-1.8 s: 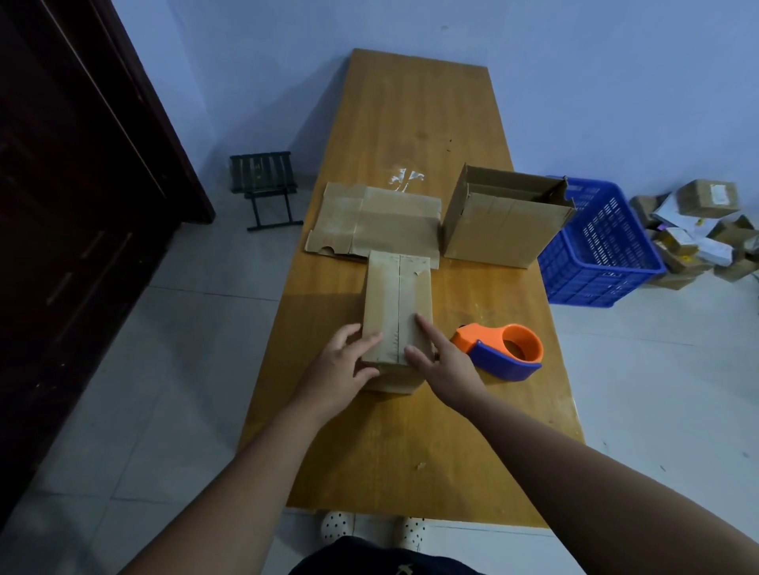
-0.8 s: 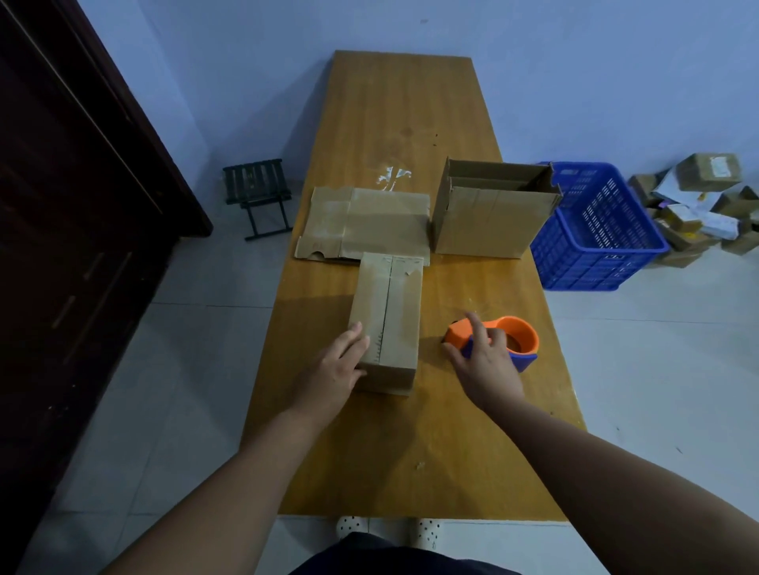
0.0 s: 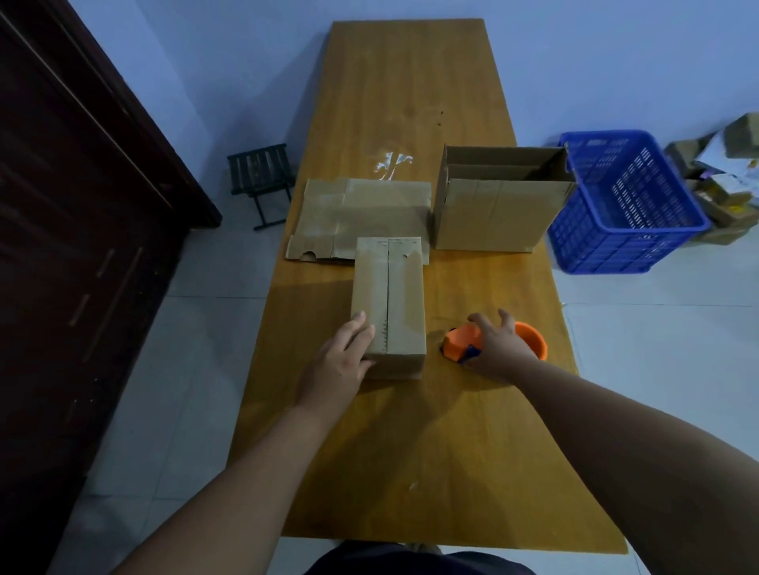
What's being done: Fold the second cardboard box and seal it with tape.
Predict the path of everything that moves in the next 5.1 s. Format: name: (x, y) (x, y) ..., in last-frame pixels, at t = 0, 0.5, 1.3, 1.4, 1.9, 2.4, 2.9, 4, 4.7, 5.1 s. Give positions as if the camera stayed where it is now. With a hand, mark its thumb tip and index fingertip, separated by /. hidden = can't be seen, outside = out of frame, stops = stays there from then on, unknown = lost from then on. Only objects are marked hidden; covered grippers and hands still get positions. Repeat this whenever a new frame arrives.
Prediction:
orange and blue tape dispenser: (495, 345) (494, 347) (483, 353) (478, 344) (414, 317) (379, 318) (374, 311) (374, 284) (412, 292) (417, 283)
left hand: (368, 364)/(370, 328) (369, 368)/(371, 330) (375, 352)/(376, 320) (377, 351)/(376, 319) (370, 332)/(372, 343) (319, 278)/(345, 281) (323, 281)/(343, 285) (329, 300)/(332, 295) (336, 315)/(345, 314) (342, 319)/(351, 318)
right hand: (467, 365)/(468, 314) (469, 368)/(469, 305) (455, 360)/(471, 315) (456, 347)/(475, 304) (397, 329)/(386, 282) (364, 328)/(351, 291) (364, 321)/(343, 279) (382, 311)/(386, 252) (423, 312)/(426, 282) (432, 308)/(434, 272)

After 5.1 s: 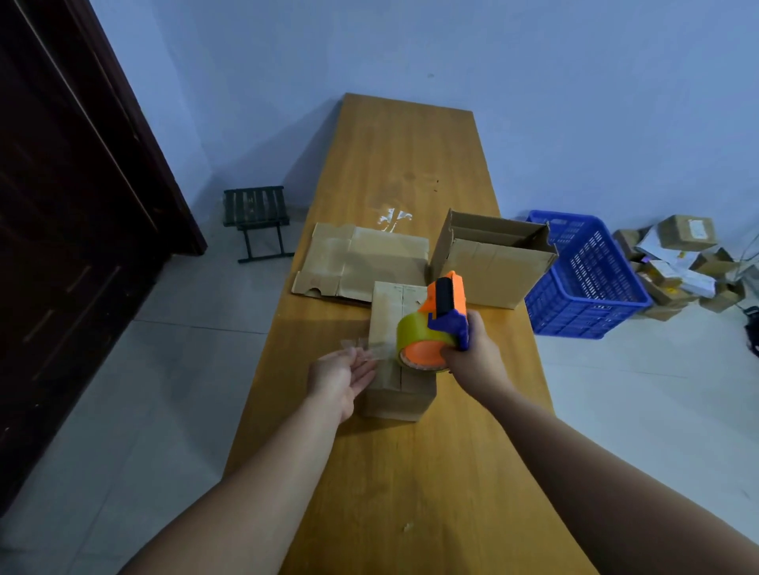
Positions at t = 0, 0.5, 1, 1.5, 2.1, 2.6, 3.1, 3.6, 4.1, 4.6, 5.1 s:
orange and blue tape dispenser: (434, 324) (442, 363) (440, 361) (436, 370) (433, 368) (430, 369) (429, 369) (431, 371) (424, 364) (416, 374) (451, 375)
left hand: (355, 352)/(363, 352) (346, 360)/(358, 360) (338, 371)/(354, 373) (348, 380)/(359, 376) (355, 374)/(360, 380) (358, 374)/(361, 385) (367, 412)/(357, 365) (410, 416)/(383, 344) (399, 417)/(392, 355) (395, 424)/(389, 389) (391, 422)/(388, 352)
right hand: (441, 348)/(446, 316) (441, 385)/(449, 352) (430, 376)/(443, 351) (437, 394)/(443, 364) (432, 388)/(441, 368) (428, 387)/(440, 369) (428, 390)/(440, 367) (431, 391)/(444, 368) (417, 389)/(441, 351) (428, 394)/(434, 354) (465, 387)/(469, 356)

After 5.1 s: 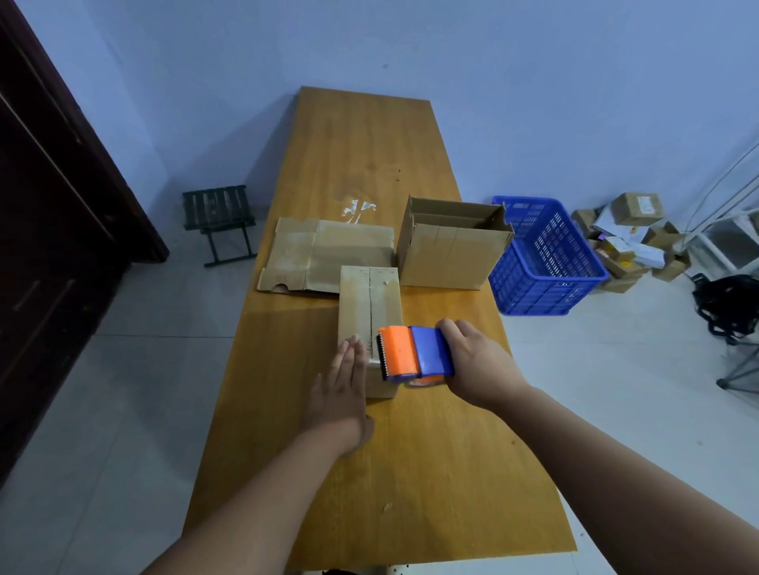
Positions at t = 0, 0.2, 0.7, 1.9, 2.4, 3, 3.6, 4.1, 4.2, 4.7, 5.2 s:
orange and blue tape dispenser: (417, 354) (424, 350) (448, 349) (454, 355) (453, 354) (457, 370) (445, 368) (465, 373) (465, 369) (461, 367) (461, 375)
left hand: (363, 406)/(355, 337) (363, 407)/(357, 335) (356, 408)/(359, 337) (402, 335)/(414, 312) (410, 340)/(409, 324) (412, 341)/(412, 334) (419, 354)/(409, 342) (422, 353)/(411, 338) (423, 351)/(412, 337) (411, 344)/(413, 336) (413, 341)/(412, 340)
right hand: (432, 364)/(433, 334) (439, 358)/(437, 330) (453, 359)/(455, 333) (463, 367)/(459, 327) (467, 368)/(464, 333) (476, 373)/(471, 353) (441, 378)/(447, 340) (425, 371)/(446, 367) (426, 371)/(449, 366) (429, 373)/(441, 360) (427, 377)/(439, 364)

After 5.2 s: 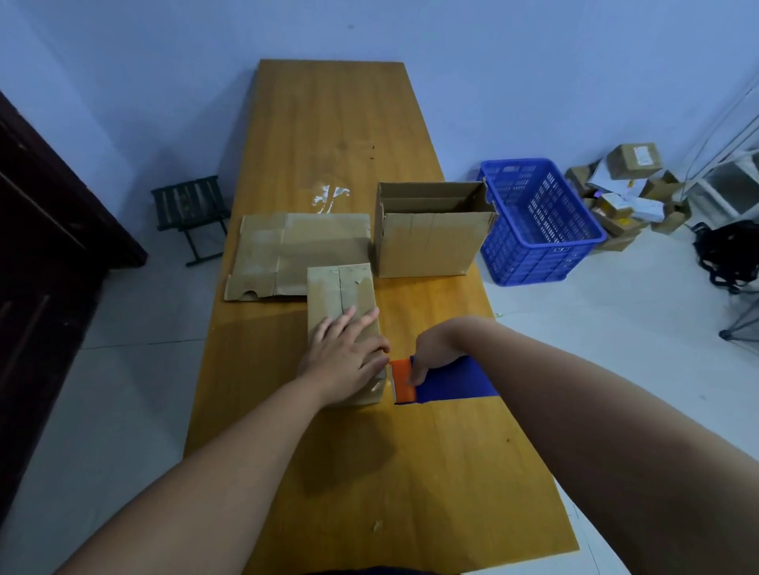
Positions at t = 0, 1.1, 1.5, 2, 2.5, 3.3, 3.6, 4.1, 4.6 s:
orange and blue tape dispenser: (447, 379) (467, 391) (446, 417) (443, 418) (441, 416) (447, 432) stops
left hand: (389, 352)/(392, 347) (385, 358)/(389, 358) (383, 358)/(389, 356) (383, 358)/(388, 360) (383, 358)/(388, 357) (376, 348)/(383, 319) (376, 351)/(381, 322) (371, 355)/(376, 326) (367, 361)/(370, 331)
right hand: (409, 387)/(423, 369) (426, 385)/(450, 361) (407, 422)/(421, 386) (405, 426)/(416, 384) (388, 409)/(414, 384) (391, 402)/(384, 359) (375, 395)/(394, 356) (377, 397)/(377, 385) (394, 385)/(388, 381)

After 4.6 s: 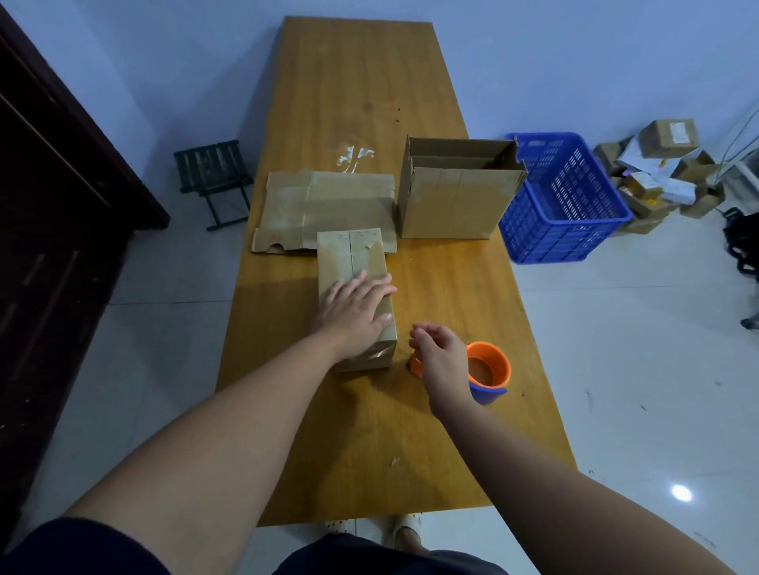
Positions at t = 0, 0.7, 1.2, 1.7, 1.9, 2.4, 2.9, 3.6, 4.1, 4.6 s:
left hand: (391, 309)/(395, 281) (387, 314)/(392, 287) (355, 293)/(372, 273) (310, 376)/(336, 372) (345, 382)/(348, 360) (384, 370)/(380, 357) (376, 364)/(378, 366) (302, 376)/(300, 342) (331, 408)/(312, 371) (323, 366)/(319, 320)
right hand: (417, 331)/(411, 327) (388, 338)/(386, 332) (377, 346)/(361, 324) (380, 346)/(361, 325) (384, 347)/(362, 326) (375, 345)/(355, 325) (381, 351)/(355, 324) (386, 354)/(358, 325) (384, 352)/(356, 324) (408, 354)/(373, 321)

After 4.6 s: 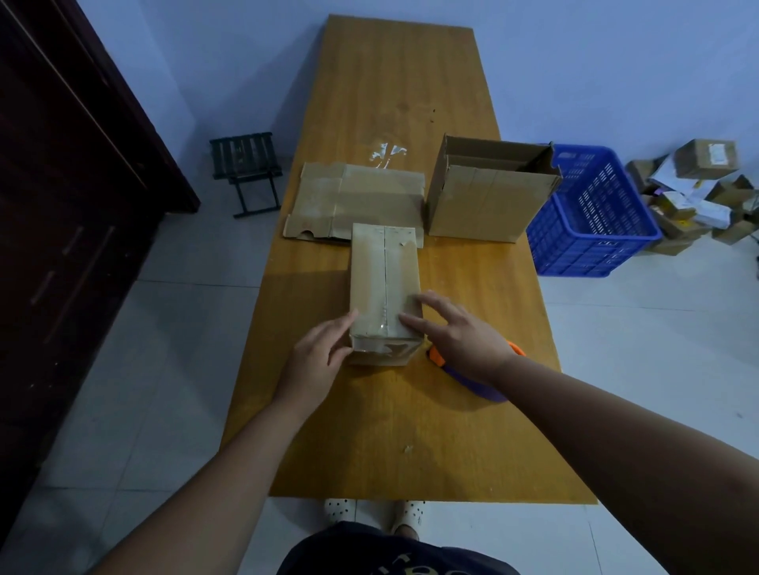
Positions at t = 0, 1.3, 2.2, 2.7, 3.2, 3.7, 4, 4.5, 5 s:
left hand: (347, 347)/(348, 302) (341, 350)/(348, 324) (371, 335)/(370, 300) (360, 337)/(370, 298) (361, 342)/(376, 302) (360, 339)/(374, 286) (359, 337)/(375, 287) (363, 341)/(374, 287) (379, 311)/(350, 258)
right hand: (430, 344)/(399, 309) (405, 343)/(405, 307) (386, 332)/(388, 288) (394, 342)/(389, 293) (393, 346)/(391, 296) (397, 340)/(387, 288) (396, 338)/(385, 290) (399, 346)/(385, 290) (385, 319)/(401, 280)

